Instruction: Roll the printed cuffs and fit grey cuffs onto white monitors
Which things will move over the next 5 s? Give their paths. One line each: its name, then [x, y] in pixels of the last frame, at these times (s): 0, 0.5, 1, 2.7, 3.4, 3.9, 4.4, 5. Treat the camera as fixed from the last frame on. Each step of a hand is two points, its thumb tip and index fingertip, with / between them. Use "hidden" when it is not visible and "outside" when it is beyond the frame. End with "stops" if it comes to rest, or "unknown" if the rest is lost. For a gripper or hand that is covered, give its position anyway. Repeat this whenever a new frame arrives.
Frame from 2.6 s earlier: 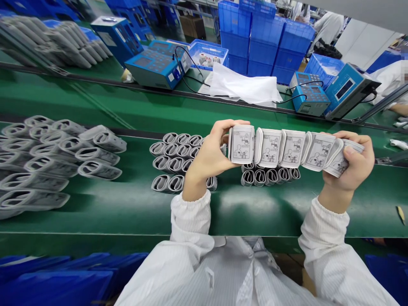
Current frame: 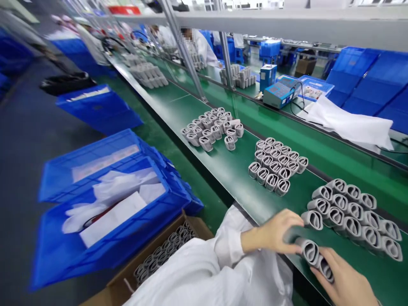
row of rolled grey printed cuffs: [317, 258] [326, 253] [335, 249] [314, 236] [384, 219] [400, 212] [400, 211] [395, 211]
rolled grey printed cuff: [293, 237] [241, 183] hidden [226, 140] stops
left hand: [303, 253]/[307, 226] [247, 186]/[245, 177] unknown

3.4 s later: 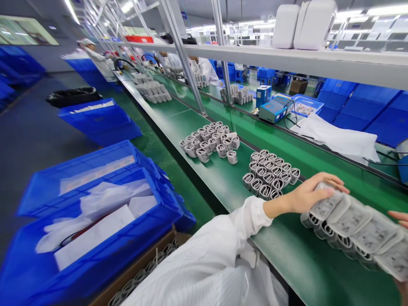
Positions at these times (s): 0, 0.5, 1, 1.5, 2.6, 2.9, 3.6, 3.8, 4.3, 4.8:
row of rolled grey printed cuffs: [363, 225] [378, 218] [376, 217] [373, 217] [378, 216] [375, 215] [371, 216] stops
left hand: [334, 194]/[337, 186] [344, 174]/[349, 182] [345, 177]/[343, 177] [350, 203]/[346, 175] [365, 213]/[352, 179] [360, 207]/[348, 175] [352, 199]/[345, 174] stops

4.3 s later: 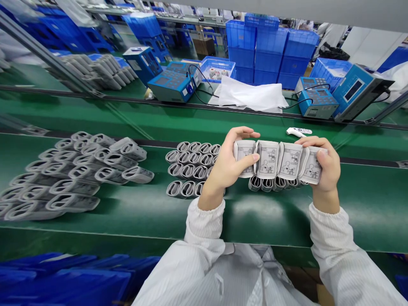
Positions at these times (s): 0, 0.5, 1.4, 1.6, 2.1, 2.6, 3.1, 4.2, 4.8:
row of rolled grey printed cuffs: [279, 162] [279, 161] [279, 161] [278, 161] [276, 160] [274, 161] [273, 159] [274, 159] [283, 182]
left hand: [261, 156]/[252, 133] [260, 156]/[251, 134] [261, 157]/[251, 134] [261, 157]/[251, 134] [257, 155]/[249, 133] [253, 155]/[246, 131] [253, 153]/[246, 131] [255, 153]/[247, 132] [266, 191]/[266, 170]
right hand: [316, 150]/[305, 147] [317, 150]/[308, 150] [329, 146]/[309, 150] [329, 147]/[308, 150] [326, 147]/[309, 150] [335, 154]/[318, 153] [329, 153]/[315, 151] [333, 147]/[317, 150] [298, 185]/[299, 166]

